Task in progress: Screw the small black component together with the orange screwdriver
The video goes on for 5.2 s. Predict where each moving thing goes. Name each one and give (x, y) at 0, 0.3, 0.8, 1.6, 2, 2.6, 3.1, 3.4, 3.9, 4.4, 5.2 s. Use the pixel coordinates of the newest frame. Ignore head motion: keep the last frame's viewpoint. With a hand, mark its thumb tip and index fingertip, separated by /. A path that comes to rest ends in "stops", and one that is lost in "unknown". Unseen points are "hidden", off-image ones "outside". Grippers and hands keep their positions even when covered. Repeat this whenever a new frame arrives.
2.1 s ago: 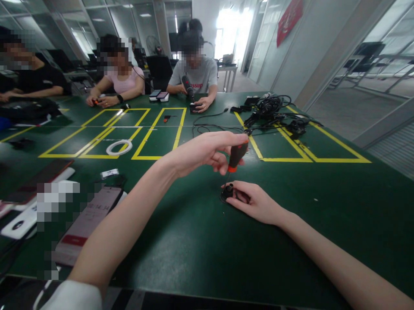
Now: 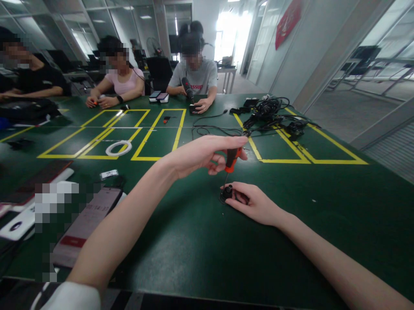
orange and black screwdriver: (231, 162) (233, 162) (231, 160) (227, 149) (230, 156) (233, 154) (202, 193) (205, 193) (205, 193) (205, 193) (240, 160)
left hand: (257, 143)/(245, 161) (251, 138)/(243, 159) (245, 133)/(242, 158) (247, 144)/(236, 150) (238, 149)/(244, 145) (238, 152)/(252, 128) (214, 191)/(219, 182) (226, 189)/(233, 179) (228, 190)/(231, 181) (216, 188)/(228, 172) (242, 168)/(258, 154)
right hand: (225, 200)/(221, 194) (224, 200)/(222, 195) (224, 200)/(222, 195) (225, 200)/(221, 193) (225, 200)/(224, 196) (224, 202)/(223, 195) (227, 195)/(230, 198) (233, 193)/(229, 196) (234, 194)/(231, 198) (228, 200)/(234, 199) (224, 202)/(227, 192)

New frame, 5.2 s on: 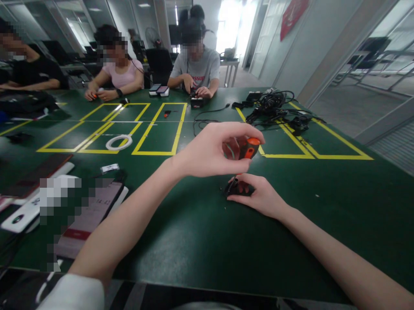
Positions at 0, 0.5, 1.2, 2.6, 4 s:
small black component: (236, 189) (237, 190) (237, 189) (233, 187) (228, 185)
left hand: (246, 162)/(263, 147) (253, 160)/(268, 148) (255, 162)/(263, 147) (235, 128)/(236, 158) (226, 179)/(231, 180)
right hand: (226, 197)/(229, 187) (230, 195)/(226, 189) (230, 195)/(227, 189) (235, 169)/(234, 165) (228, 178)/(238, 177)

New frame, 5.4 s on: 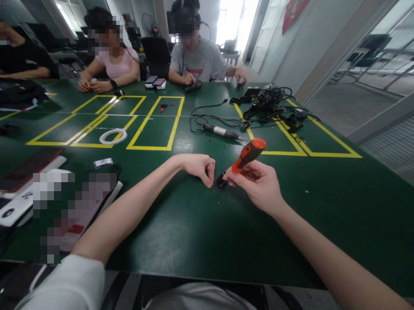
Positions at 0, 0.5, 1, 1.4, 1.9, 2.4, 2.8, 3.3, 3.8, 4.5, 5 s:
orange and black screwdriver: (244, 159) (239, 158) (239, 156) (242, 160) (240, 162) (242, 158) (239, 153) (240, 153) (240, 153) (236, 156) (242, 151)
left hand: (209, 189)/(211, 188) (213, 191)/(212, 181) (215, 186)/(221, 179) (216, 189)/(222, 183) (215, 189)/(221, 182) (215, 189)/(219, 182) stops
right hand: (224, 175)/(230, 175) (228, 173)/(227, 168) (228, 170)/(225, 176) (225, 174)/(228, 174) (222, 178)/(227, 178) (225, 172)/(228, 174) (229, 172)/(225, 166) (231, 169)/(224, 174) (232, 170)/(226, 175) (227, 176)/(224, 172) (230, 168)/(226, 170)

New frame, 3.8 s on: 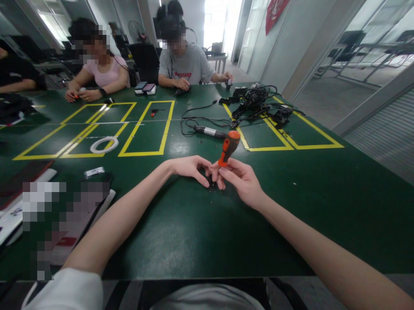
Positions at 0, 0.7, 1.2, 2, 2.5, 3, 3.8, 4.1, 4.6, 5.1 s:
orange and black screwdriver: (227, 152) (224, 156) (228, 150) (230, 155) (230, 159) (234, 160) (226, 158) (228, 154) (231, 160) (222, 157)
right hand: (219, 169)/(216, 174) (215, 176)/(214, 172) (218, 168)/(216, 170) (214, 173)/(218, 172) (213, 174)/(217, 174) (214, 176)/(218, 173) (215, 172)/(215, 176) (217, 170)/(217, 169) (212, 177)/(216, 171) (214, 172)/(211, 169)

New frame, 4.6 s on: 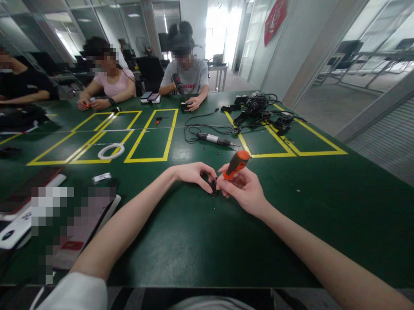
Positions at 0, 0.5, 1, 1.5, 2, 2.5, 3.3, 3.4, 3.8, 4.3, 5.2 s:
orange and black screwdriver: (234, 167) (225, 164) (229, 159) (231, 160) (236, 164) (228, 160) (230, 163) (228, 161) (232, 164) (233, 165) (230, 159)
right hand: (216, 183)/(220, 178) (217, 178)/(214, 175) (221, 174)/(220, 181) (217, 177)/(222, 179) (216, 181)/(222, 184) (221, 176)/(218, 177) (217, 180)/(222, 178) (221, 176)/(221, 181) (216, 181)/(221, 179) (216, 181)/(221, 180) (221, 178)/(220, 175)

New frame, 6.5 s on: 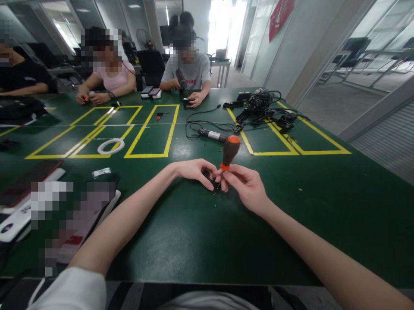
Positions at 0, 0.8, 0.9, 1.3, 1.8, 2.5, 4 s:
orange and black screwdriver: (228, 156) (236, 143) (224, 151) (223, 166) hidden hidden (214, 161)
small black component: (216, 184) (216, 183) (216, 183) (217, 182) (223, 164) (232, 166) (232, 172)
left hand: (213, 192)/(215, 184) (213, 192)/(220, 184) (212, 193)/(219, 184) (213, 193)/(220, 184) (223, 174)/(223, 165) (240, 175)/(226, 171) (212, 165)/(211, 162)
right hand: (223, 173)/(218, 179) (232, 158)/(226, 163) (229, 163)/(225, 168) (234, 167)/(233, 170) (220, 177)/(222, 162) (232, 165)/(230, 163) (226, 174)/(222, 163)

